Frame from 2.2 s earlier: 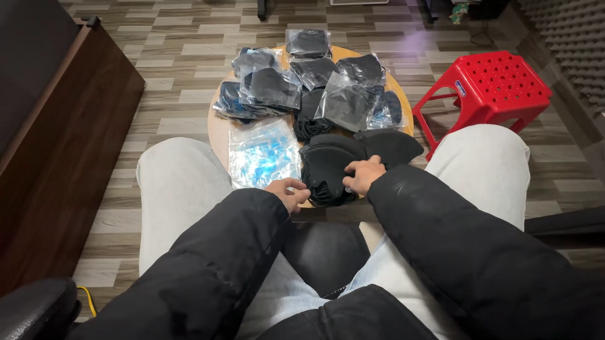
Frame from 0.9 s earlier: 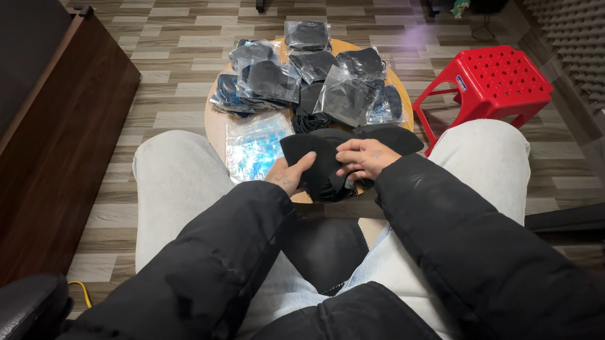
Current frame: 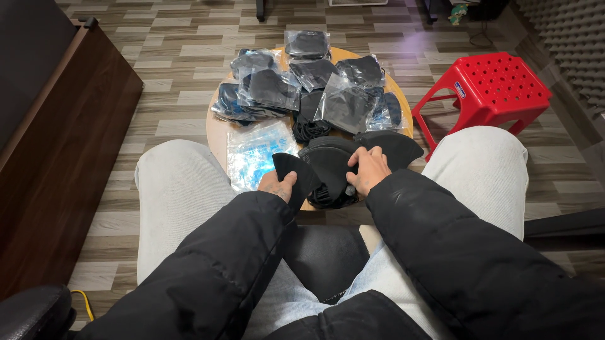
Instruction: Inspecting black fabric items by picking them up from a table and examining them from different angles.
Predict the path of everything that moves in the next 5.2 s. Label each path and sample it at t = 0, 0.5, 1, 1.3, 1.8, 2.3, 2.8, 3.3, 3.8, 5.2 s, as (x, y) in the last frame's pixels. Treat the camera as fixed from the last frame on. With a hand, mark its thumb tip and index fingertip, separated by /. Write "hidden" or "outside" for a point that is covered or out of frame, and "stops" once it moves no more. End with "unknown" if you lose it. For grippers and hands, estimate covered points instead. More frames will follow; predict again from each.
black fabric face mask: (297, 177) (296, 175) (280, 162) hidden hidden hidden hidden hidden hidden hidden
black fabric face mask: (331, 167) (335, 163) (310, 177) (314, 176) (318, 175) (321, 177) (301, 181) (301, 181) (300, 180) (285, 164)
black fabric face mask: hidden hidden hidden hidden hidden hidden (331, 163) (331, 163) (333, 165) (315, 180)
left hand: (297, 170)/(284, 172) (292, 164)/(282, 170) (299, 168)/(292, 171) (293, 141)/(291, 170) (298, 132)/(300, 145) (289, 144)/(301, 143) (291, 167)/(284, 176) (293, 167)/(282, 174) (293, 167)/(283, 175) (301, 162)/(298, 170)
right hand: (350, 174)/(354, 167) (358, 154)/(358, 151) (331, 171)/(332, 171) (333, 165)/(337, 165) (333, 158)/(329, 165) (329, 156)/(326, 167) (339, 171)/(338, 171) (346, 182)/(346, 171) (352, 172)/(358, 166) (333, 170)/(337, 169)

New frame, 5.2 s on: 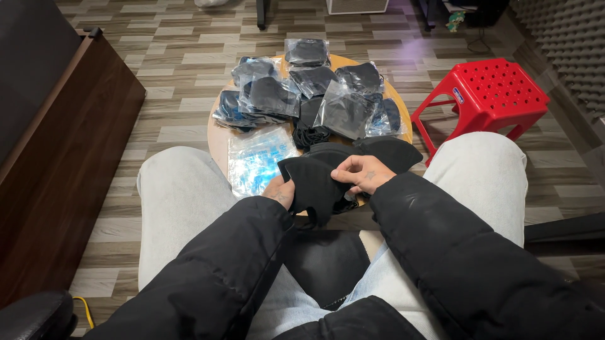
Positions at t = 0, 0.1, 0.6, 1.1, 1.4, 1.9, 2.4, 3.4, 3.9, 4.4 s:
black fabric face mask: (314, 184) (314, 184) (316, 184) (320, 180) (317, 181) (297, 183) (298, 184) (287, 177) (285, 162) hidden
black fabric face mask: hidden hidden hidden hidden hidden (328, 169) (328, 169) (337, 168) (315, 179) (314, 181)
left hand: (300, 166)/(298, 174) (299, 161)/(296, 174) (304, 156)/(290, 174) (287, 147)/(299, 146) (310, 148)/(313, 156) (284, 171)/(277, 179) (286, 174)/(276, 180) (275, 164)/(268, 171) (306, 161)/(309, 167) (303, 152)/(293, 168)
right hand: (332, 175)/(336, 174) (331, 174)/(336, 173) (329, 167)/(326, 172) (329, 161)/(324, 171) (327, 159)/(325, 167) (340, 175)/(342, 173) (338, 181)/(344, 176) (363, 155)/(361, 152) (331, 164)/(337, 162) (325, 163)/(332, 158)

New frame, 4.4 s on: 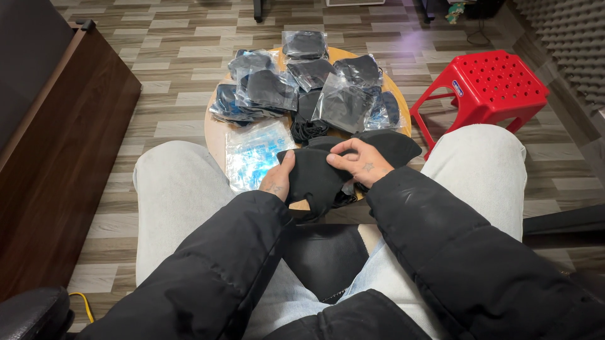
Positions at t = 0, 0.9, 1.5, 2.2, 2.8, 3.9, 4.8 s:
black fabric face mask: (313, 177) (316, 173) (296, 175) (296, 175) (296, 176) (278, 162) hidden
black fabric face mask: hidden hidden (329, 161) (329, 161) (331, 166) (310, 179) (316, 179)
left hand: (302, 147)/(292, 163) (281, 135)/(301, 136) (285, 166)/(273, 175) (288, 164)/(275, 171) (289, 165)/(278, 172) (299, 164)/(292, 165) (309, 153)/(300, 167)
right hand: (325, 158)/(332, 153) (326, 152)/(323, 162) (338, 172)/(339, 165) (339, 184)/(341, 173) (353, 166)/(356, 160) (334, 170)/(336, 165) (329, 159)/(327, 169)

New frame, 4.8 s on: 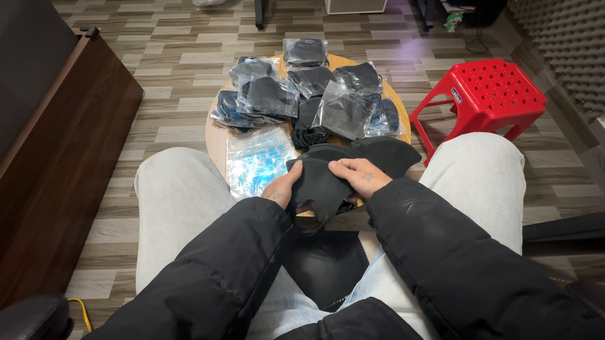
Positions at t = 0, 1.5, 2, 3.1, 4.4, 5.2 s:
black fabric face mask: (317, 185) (296, 182) (297, 182) (278, 164) hidden hidden
black fabric face mask: hidden (328, 168) (329, 169) (314, 187) (315, 177) (300, 182)
left hand: (309, 159)/(300, 173) (291, 169)/(277, 174) (286, 174)/(272, 178) (280, 166)/(268, 171) (284, 148)/(297, 142) (289, 173)/(277, 179)
right hand: (330, 165)/(328, 175) (337, 195)/(339, 181) (343, 183)/(350, 175) (334, 171)/(331, 165) (329, 158)/(324, 168) (337, 165)/(333, 171)

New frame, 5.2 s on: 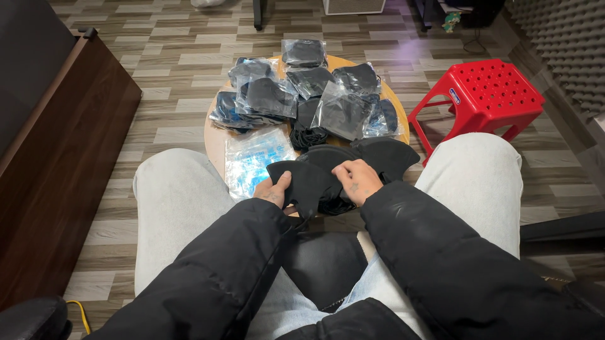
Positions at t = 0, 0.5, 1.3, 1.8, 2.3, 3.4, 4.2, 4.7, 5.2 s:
black fabric face mask: (300, 183) (300, 183) (289, 177) (279, 165) hidden hidden hidden hidden hidden
black fabric face mask: (327, 165) (327, 165) (334, 171) (308, 184) (310, 179) (315, 182) (296, 178) (297, 179) (285, 173)
left hand: (289, 174)/(277, 180) (293, 171)/(280, 177) (278, 166)/(268, 173) (297, 166)/(293, 166) (297, 145)/(293, 166) (304, 152)/(305, 164) (285, 170)/(275, 175) (287, 169)/(274, 175) (273, 166)/(264, 172)
right hand: (337, 166)/(333, 172) (338, 190)/(339, 180) (360, 163)/(357, 154) (325, 170)/(329, 166) (329, 166)/(335, 165) (326, 158)/(324, 169) (335, 188)/(338, 180) (342, 178)/(345, 175) (367, 159)/(365, 154)

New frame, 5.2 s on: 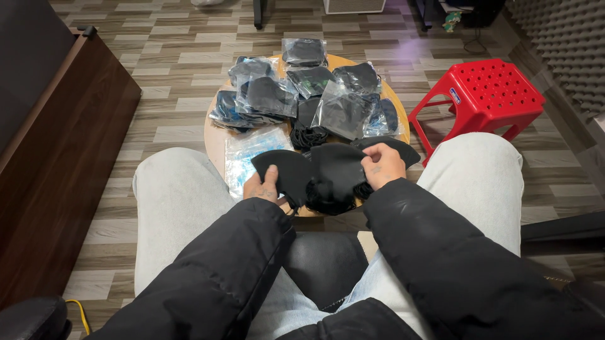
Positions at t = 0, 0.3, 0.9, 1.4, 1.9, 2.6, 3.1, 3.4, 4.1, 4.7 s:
black fabric face mask: (285, 172) (274, 165) hidden hidden hidden hidden hidden hidden hidden hidden
black fabric face mask: (337, 169) (310, 186) (315, 183) (317, 181) (317, 180) (297, 180) (293, 178) stops
black fabric face mask: hidden hidden hidden hidden hidden (330, 164) (330, 164) (331, 166) (332, 166) (343, 157)
left hand: (273, 164)/(265, 171) (282, 168)/(277, 175) (310, 143)/(299, 175) (278, 145)/(293, 144) (289, 149)/(304, 146) (291, 169)/(276, 172) (287, 165)/(269, 166) stops
right hand: (367, 158)/(365, 154) (329, 177)/(326, 169) (330, 172)/(334, 168) (327, 163)/(323, 169) (324, 161)/(318, 171) (337, 176)/(335, 173) (336, 189)/(338, 180) (334, 187)/(340, 178) (352, 170)/(359, 162) (368, 147)/(367, 144)

